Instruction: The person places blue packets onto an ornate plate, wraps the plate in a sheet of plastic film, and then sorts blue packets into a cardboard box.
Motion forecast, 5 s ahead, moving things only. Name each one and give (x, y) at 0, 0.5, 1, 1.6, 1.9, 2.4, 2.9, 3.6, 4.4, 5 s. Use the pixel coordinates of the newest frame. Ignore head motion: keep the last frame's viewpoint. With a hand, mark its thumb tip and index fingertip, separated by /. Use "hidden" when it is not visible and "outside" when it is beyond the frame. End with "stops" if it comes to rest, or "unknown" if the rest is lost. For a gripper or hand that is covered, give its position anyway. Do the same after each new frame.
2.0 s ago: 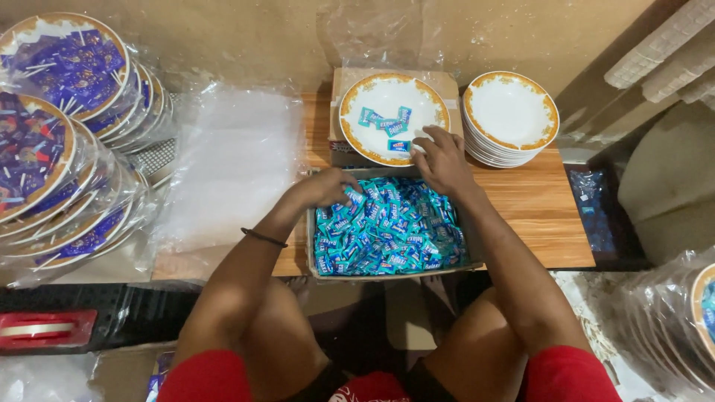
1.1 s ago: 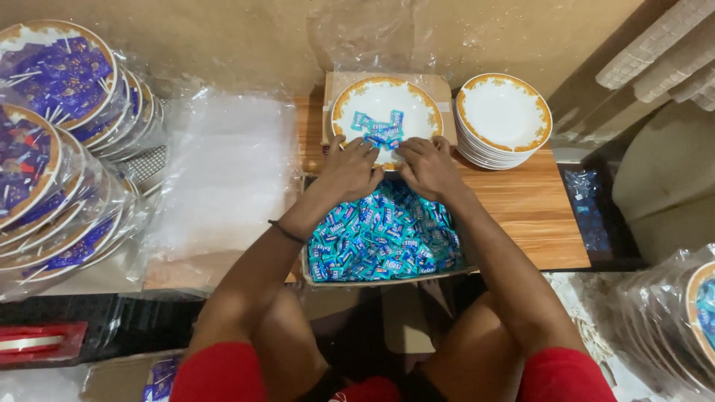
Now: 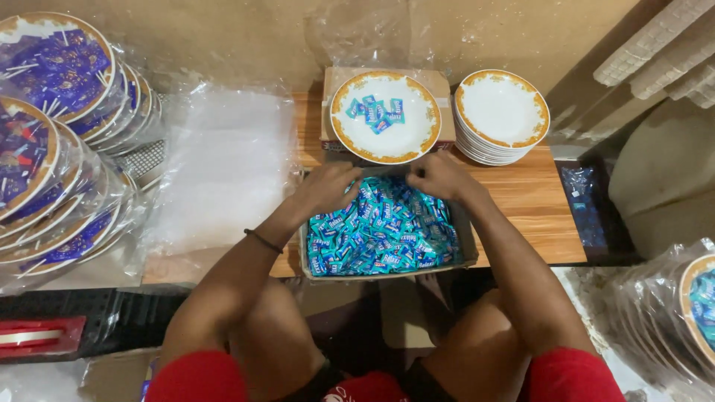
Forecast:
small bunch of blue packets: hidden hidden (402, 187) (389, 137) (384, 126) (380, 124) hidden hidden hidden hidden
small bunch of blue packets: hidden hidden (347, 181) (348, 191) (348, 188) (348, 180) (379, 127) (373, 118) (373, 118) hidden
small bunch of blue packets: hidden hidden hidden hidden hidden hidden hidden hidden (404, 196) (412, 146)
left hand: (354, 185)/(359, 176) (359, 203)/(363, 191) (355, 184)/(349, 195) (353, 199)/(362, 189) (351, 194)/(356, 181) (344, 174)/(349, 168) (364, 140)/(373, 130) (345, 206)/(336, 201) (349, 199)/(354, 191) (343, 202)/(347, 195)
right hand: (410, 180)/(418, 183) (392, 204)/(384, 197) (405, 194)/(395, 188) (414, 153)/(399, 147) (388, 143)/(383, 130) (396, 135)/(389, 122) (404, 135)/(392, 121) (386, 146)/(377, 137) (403, 203)/(396, 202) (417, 155)/(408, 144)

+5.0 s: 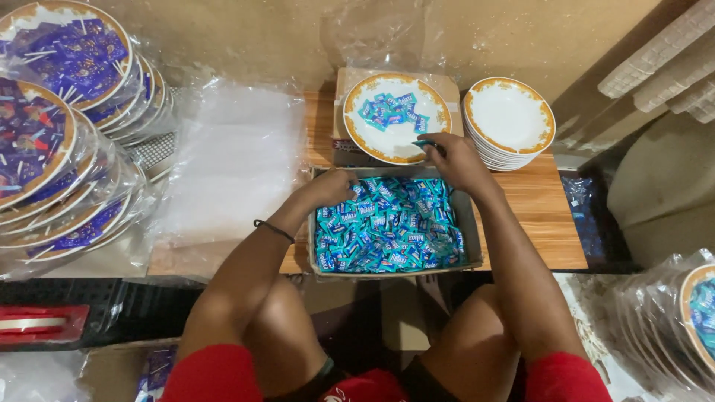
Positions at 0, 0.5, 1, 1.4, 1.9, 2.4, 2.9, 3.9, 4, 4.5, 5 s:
small bunch of blue packets: (423, 143) (392, 139) (399, 128) (393, 131) (402, 115) hidden hidden hidden hidden hidden hidden
small bunch of blue packets: (357, 188) (358, 185) (360, 182) (377, 138) (386, 116) (384, 114) (384, 114) hidden hidden hidden hidden
small bunch of blue packets: hidden hidden hidden hidden hidden hidden hidden (424, 186) (425, 186) (428, 189) (418, 146)
left hand: (352, 196)/(356, 190) (353, 190)/(362, 185) (355, 186)/(356, 180) (361, 131)/(374, 124) (387, 145)/(388, 127) (373, 161)/(381, 143) (373, 225)/(363, 190) (361, 185)/(364, 179) (363, 185)/(363, 180) (362, 190)/(361, 183) (352, 193)/(356, 187)
right hand: (429, 152)/(420, 141) (413, 149)/(399, 145) (392, 145)/(392, 133) (409, 135)/(402, 121) (405, 143)/(400, 127) (417, 145)/(414, 138) (405, 229)/(418, 203) (417, 191)/(415, 194) (412, 189)/(408, 193) (424, 193)/(420, 193) (425, 136)/(421, 135)

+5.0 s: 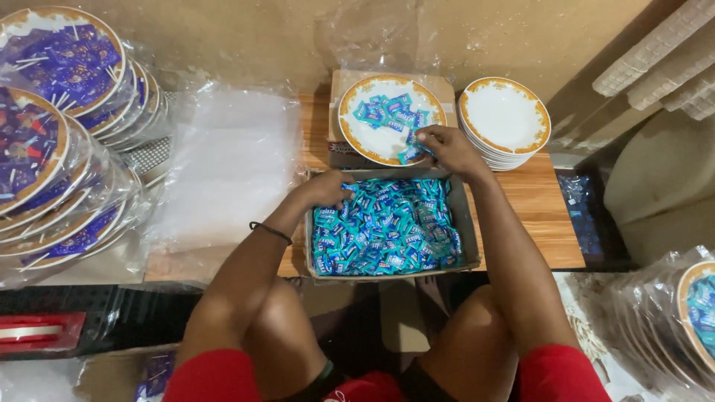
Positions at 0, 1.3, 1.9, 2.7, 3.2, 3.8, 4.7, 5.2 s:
small bunch of blue packets: (413, 146) (395, 122) (406, 116) hidden hidden hidden hidden hidden
small bunch of blue packets: (350, 188) (354, 175) (390, 125) (375, 126) (375, 126) (375, 126) (375, 126) hidden
small bunch of blue packets: hidden hidden hidden hidden hidden (414, 184) (411, 189) (419, 141)
left hand: (348, 194)/(353, 188) (354, 179)/(360, 171) (398, 154)/(395, 141) (387, 164)/(389, 153) (370, 232)/(371, 185) (362, 187)/(359, 181) (353, 189)/(363, 175) (363, 197)/(361, 196)
right hand: (421, 136)/(416, 135) (408, 137)/(400, 121) (409, 140)/(399, 132) (436, 134)/(439, 143) (387, 236)/(401, 203) (407, 194)/(406, 192) (417, 193)/(405, 184) (423, 154)/(420, 139)

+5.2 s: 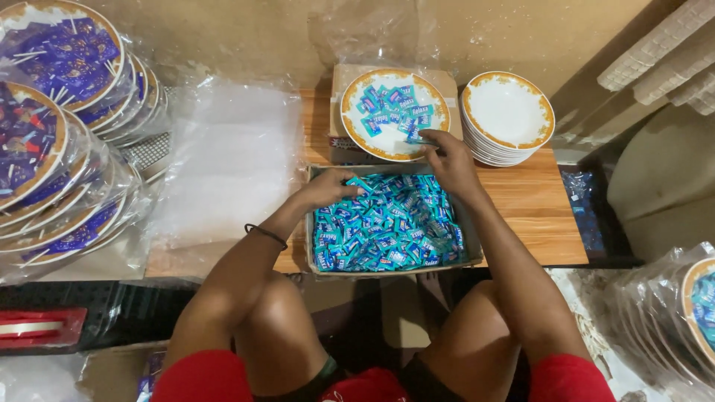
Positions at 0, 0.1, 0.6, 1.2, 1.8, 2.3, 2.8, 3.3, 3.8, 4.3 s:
small bunch of blue packets: (417, 135) (407, 136) (390, 123) (402, 112) hidden hidden hidden hidden hidden hidden
small bunch of blue packets: (359, 184) (358, 185) (359, 179) (384, 124) (388, 114) (390, 124) stops
left hand: (361, 192)/(359, 192) (360, 192)/(360, 188) (358, 185)/(360, 178) (384, 145)/(388, 137) (383, 140)/(384, 118) (362, 236)/(346, 193) (347, 202)/(366, 184) (348, 207)/(364, 189) (346, 193)/(363, 177) (352, 190)/(357, 182)
right hand: (421, 148)/(418, 133) (439, 146)/(420, 132) (403, 137)/(394, 125) (409, 136)/(398, 125) (408, 139)/(397, 125) (397, 236)/(403, 207) (403, 196)/(396, 185) (401, 190)/(401, 194) (410, 200)/(402, 195) (407, 194)/(400, 196)

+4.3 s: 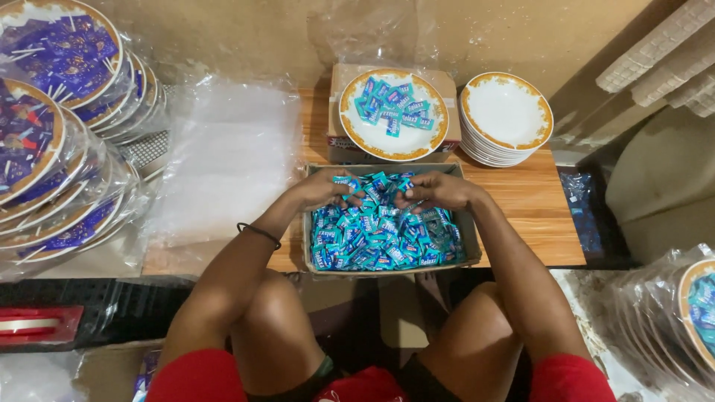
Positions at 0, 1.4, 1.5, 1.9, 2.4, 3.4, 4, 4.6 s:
small bunch of blue packets: (406, 190) (410, 178) (417, 153) (404, 130) (391, 119) hidden hidden hidden
small bunch of blue packets: (347, 184) (347, 184) (349, 186) (350, 186) (338, 173) (393, 126) (388, 113) (386, 118)
left hand: (352, 189)/(358, 182) (356, 190)/(359, 182) (356, 191)/(360, 183) (355, 189)/(361, 182) (330, 155)/(349, 162) (376, 128)/(386, 115) (385, 138)/(385, 120) (369, 223)/(358, 197)
right hand: (408, 194)/(401, 196) (416, 182)/(416, 182) (420, 155)/(419, 157) (421, 139)/(413, 126) (402, 141)/(397, 125) (416, 138)/(405, 120) (407, 138)/(396, 127) (397, 227)/(405, 211)

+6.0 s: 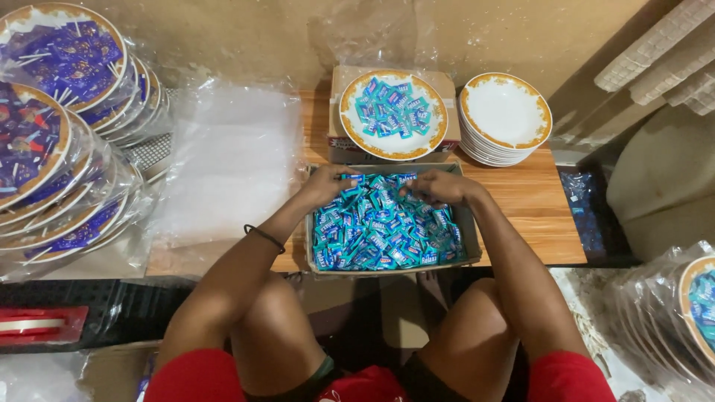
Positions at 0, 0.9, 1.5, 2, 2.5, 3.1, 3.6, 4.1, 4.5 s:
small bunch of blue packets: (410, 186) (419, 132) (391, 138) (396, 127) (398, 122) (406, 114) hidden hidden hidden
small bunch of blue packets: (351, 179) (358, 186) (356, 185) (358, 186) (366, 152) (376, 111) hidden hidden hidden
left hand: (356, 184)/(359, 175) (358, 191)/(360, 183) (356, 190)/(357, 180) (356, 187)/(358, 182) (367, 149)/(372, 140) (383, 143)/(380, 126) (378, 156)/(380, 141) (361, 221)/(358, 196) (352, 198)/(358, 197)
right hand: (408, 183)/(415, 199) (427, 135)/(421, 126) (406, 134)/(394, 131) (404, 147)/(395, 142) (406, 139)/(402, 117) (405, 144)/(399, 128) (430, 145)/(428, 145) (399, 218)/(398, 200) (401, 198)/(394, 193)

